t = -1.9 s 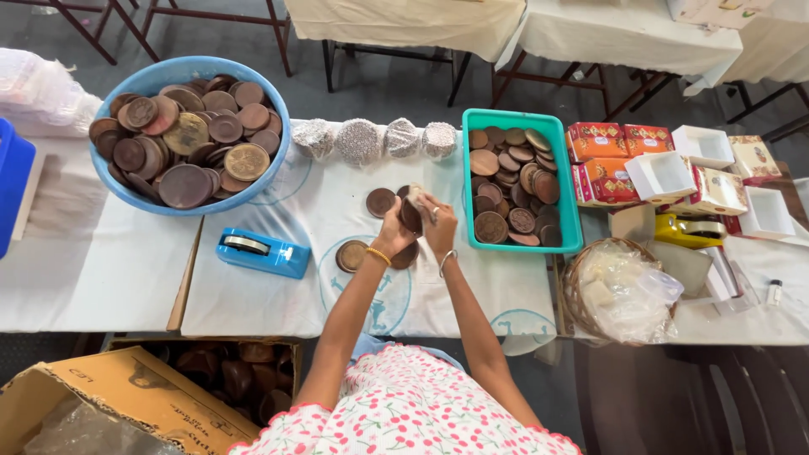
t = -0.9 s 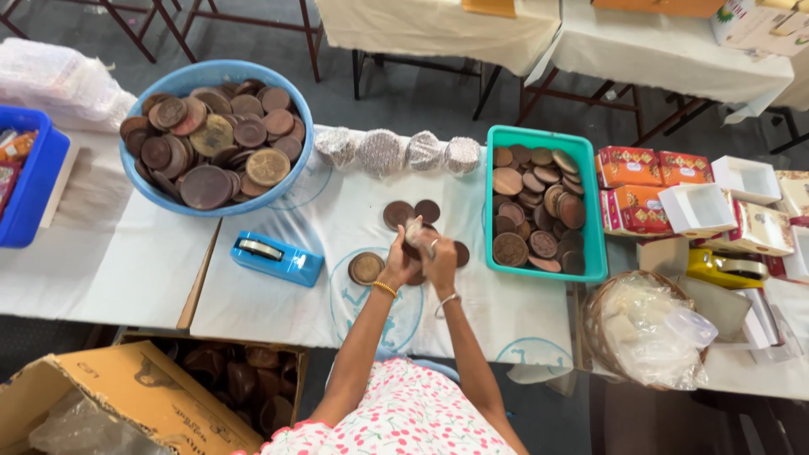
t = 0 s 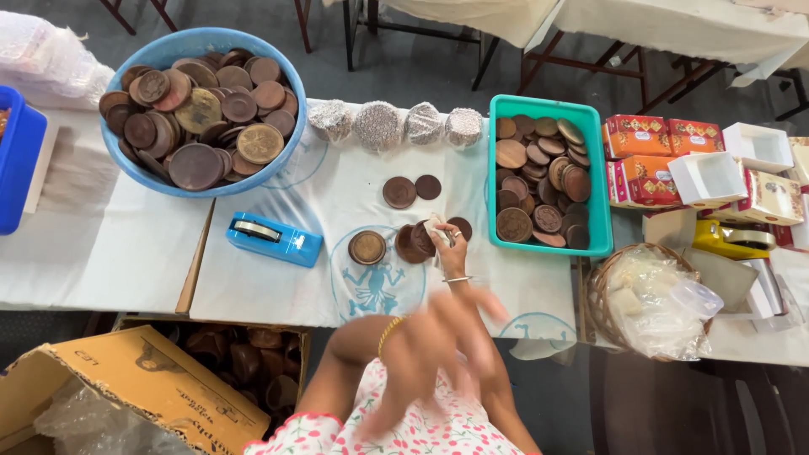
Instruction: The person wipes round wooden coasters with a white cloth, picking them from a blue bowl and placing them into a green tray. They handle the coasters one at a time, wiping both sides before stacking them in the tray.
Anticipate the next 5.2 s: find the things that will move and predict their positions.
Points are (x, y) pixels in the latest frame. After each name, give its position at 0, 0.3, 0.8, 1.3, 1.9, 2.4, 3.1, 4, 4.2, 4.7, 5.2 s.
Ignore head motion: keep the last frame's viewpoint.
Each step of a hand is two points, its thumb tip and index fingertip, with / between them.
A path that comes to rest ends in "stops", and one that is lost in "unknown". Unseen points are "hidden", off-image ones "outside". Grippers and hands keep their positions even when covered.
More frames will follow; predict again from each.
white wiping cloth: (435, 229) (440, 229) (442, 228) (440, 227) (446, 226) (411, 221) (416, 223) (424, 216) (424, 214) (425, 213) (419, 226)
dark round wooden coaster: (426, 238) (431, 239) (431, 239) (430, 236) (435, 236) (407, 234) (403, 223) (416, 231) (417, 230) (415, 224) (413, 219)
left hand: (420, 381)/(452, 369) outside (571, 429)/(695, 446) (536, 320)/(575, 287) (456, 221)/(451, 201) (386, 219)/(417, 220) (388, 211)/(406, 201) (403, 217)/(423, 213) (405, 212)/(423, 204) (399, 213)/(416, 203) (396, 209)/(412, 198)
right hand: (432, 233)/(437, 225) (437, 233)/(443, 226) (438, 233)/(443, 226) (436, 232)/(442, 225) (442, 230)/(447, 224) (414, 230)/(414, 220) (416, 230)/(413, 219) (422, 223)/(419, 216) (418, 228)/(418, 215) (426, 222)/(425, 208) (425, 231)/(428, 221)

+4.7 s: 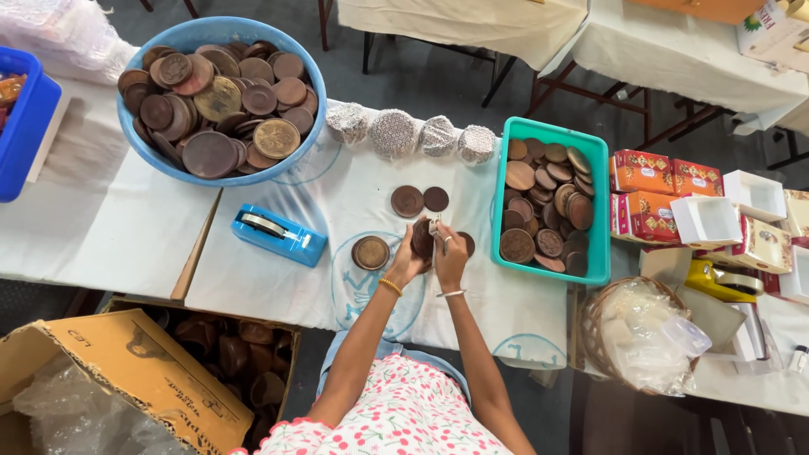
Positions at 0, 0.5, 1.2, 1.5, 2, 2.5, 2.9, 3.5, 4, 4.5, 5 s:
white wiping cloth: (436, 229) (428, 240) (435, 238) (427, 235) (423, 238) (414, 238) (420, 245) (433, 228) (433, 239) (427, 242) (428, 231)
left hand: (409, 225)/(427, 217) (406, 221)/(424, 211) (410, 230)/(429, 225) (409, 229)/(428, 227) (406, 227)/(427, 224) (403, 224)/(423, 220) (403, 225)/(422, 219) (407, 224)/(429, 224) (405, 227)/(425, 222) (405, 228)/(426, 233) (434, 246)/(433, 237)
right hand: (436, 237)/(436, 224) (433, 246)/(437, 237) (432, 245)/(436, 230) (423, 243)/(428, 226) (427, 245)/(431, 231) (416, 249)/(417, 234) (421, 253)/(421, 240) (430, 236)/(428, 228) (432, 243)/(434, 235) (431, 246)/(435, 238) (437, 234)/(431, 225)

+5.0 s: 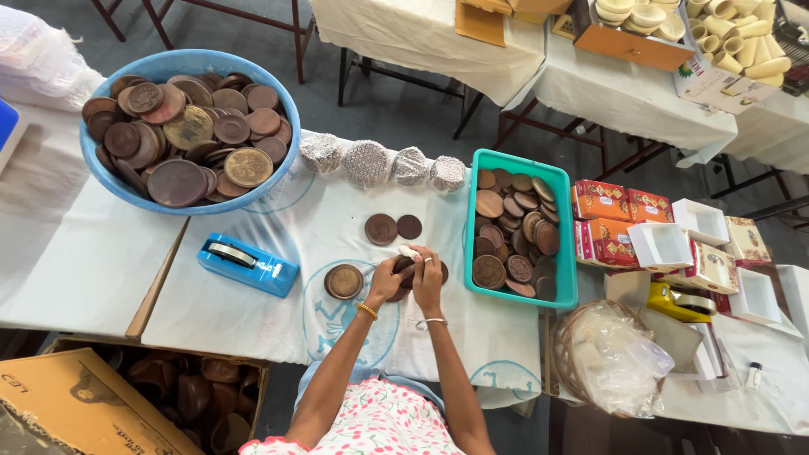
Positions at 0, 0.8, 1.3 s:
left hand: (414, 268)/(412, 259) (396, 251)/(423, 257) (400, 256)/(418, 256)

